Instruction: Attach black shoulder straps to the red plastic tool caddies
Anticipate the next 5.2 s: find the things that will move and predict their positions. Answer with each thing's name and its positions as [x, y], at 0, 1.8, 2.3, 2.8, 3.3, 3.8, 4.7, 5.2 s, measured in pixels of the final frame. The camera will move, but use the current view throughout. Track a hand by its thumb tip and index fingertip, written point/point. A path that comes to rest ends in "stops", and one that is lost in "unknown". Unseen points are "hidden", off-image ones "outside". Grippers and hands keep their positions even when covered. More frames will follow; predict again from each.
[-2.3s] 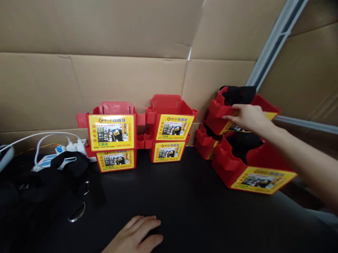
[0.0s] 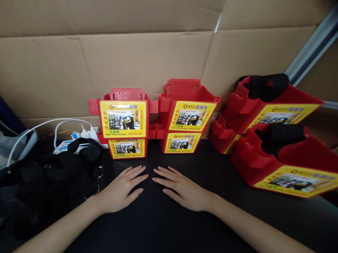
red plastic tool caddy with yellow label: [189, 108] [169, 196] [166, 189] [165, 193] stops
black shoulder strap: hidden [79, 151] [79, 151] [104, 148] [158, 118] [200, 137] [220, 85] [181, 106]
left hand: [141, 191]/[149, 176] [132, 212]/[134, 157] [106, 170]/[119, 164] [97, 146]/[106, 139] [143, 133]/[140, 137] [111, 131]/[116, 134] [88, 143]/[88, 142] [57, 126]/[60, 128]
right hand: [166, 189]/[153, 178] [215, 197]/[204, 194] [195, 231]/[183, 212] unknown

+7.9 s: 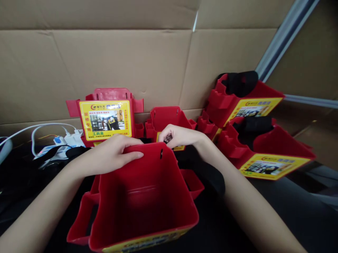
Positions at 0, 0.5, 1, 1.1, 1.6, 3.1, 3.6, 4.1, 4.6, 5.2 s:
red plastic tool caddy with yellow label: [140, 197] [137, 197] [137, 197] [138, 197] [138, 197] [145, 208] [143, 205] [157, 202] [145, 200] [151, 194]
black shoulder strap: [206, 172] [190, 161] [185, 161] [185, 161] [201, 175] [204, 178] [194, 169] [154, 188] [139, 204] [145, 211]
left hand: [144, 154]/[146, 157] [142, 153]/[145, 158] [143, 153]/[145, 157] [143, 153]/[145, 157] [142, 153]/[145, 157] [158, 163]/[169, 160] [173, 163]/[166, 164] unknown
right hand: [163, 150]/[161, 148] [162, 151]/[160, 149] [163, 150]/[161, 149] [165, 149]/[163, 146] [161, 152]/[153, 148] [167, 159]/[157, 150] [172, 158]/[160, 148] [174, 154]/[165, 150] [163, 162]/[154, 164] [163, 161]/[161, 163]

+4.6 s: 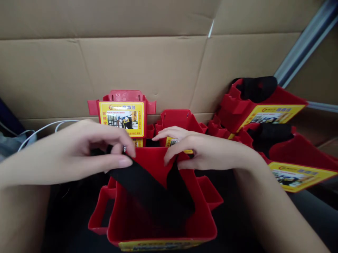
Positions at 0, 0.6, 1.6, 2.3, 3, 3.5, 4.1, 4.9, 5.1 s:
red plastic tool caddy with yellow label: [158, 197] [163, 192] [155, 195] [160, 193] [157, 197] [157, 197] [157, 197] [157, 197] [143, 200]
black shoulder strap: [158, 197] [161, 205] [149, 186] [148, 207] [159, 166] [177, 187] [204, 105] [141, 209] [146, 194]
left hand: [142, 158]/[138, 156] [133, 226]/[120, 238] [117, 163]/[134, 156] [112, 241]/outside [118, 168]/[126, 174] [151, 165]/[160, 168] [151, 162]/[151, 137] [126, 185]/[153, 206] [119, 144]/[131, 143]
right hand: [176, 162]/[168, 164] [175, 162]/[172, 163] [172, 158]/[172, 160] [173, 158]/[166, 161] [205, 166]/[194, 158] unknown

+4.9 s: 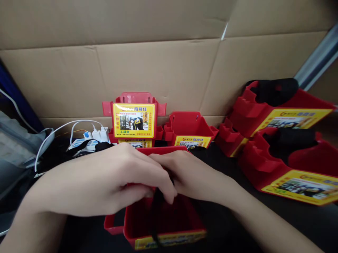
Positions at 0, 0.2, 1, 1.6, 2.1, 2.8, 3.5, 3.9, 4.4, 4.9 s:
red plastic tool caddy with yellow label: [161, 200] [160, 198] [163, 209] [162, 209] [161, 212] [171, 199] [171, 210] [171, 210] [170, 209] [169, 208]
black shoulder strap: [157, 207] [160, 194] [167, 202] [158, 202] [146, 207] [132, 198] [156, 148] [165, 144] [217, 211] [210, 208]
left hand: [144, 183]/[171, 204] [136, 144]/[146, 144] [143, 161]/[148, 167] [133, 165]/[143, 170] [130, 162]/[135, 171] [147, 147]/[144, 153] [149, 138]/[151, 139] [159, 149]/[160, 144] [150, 162]/[152, 162] [149, 160]/[149, 162]
right hand: [161, 179]/[149, 170] [162, 162]/[159, 160] [165, 171]/[165, 172] [164, 177]/[163, 178] [158, 179]/[145, 173] [168, 152]/[154, 149] [162, 144]/[158, 145] [161, 143]/[167, 144] [198, 122]/[201, 102] [184, 137]/[183, 141]

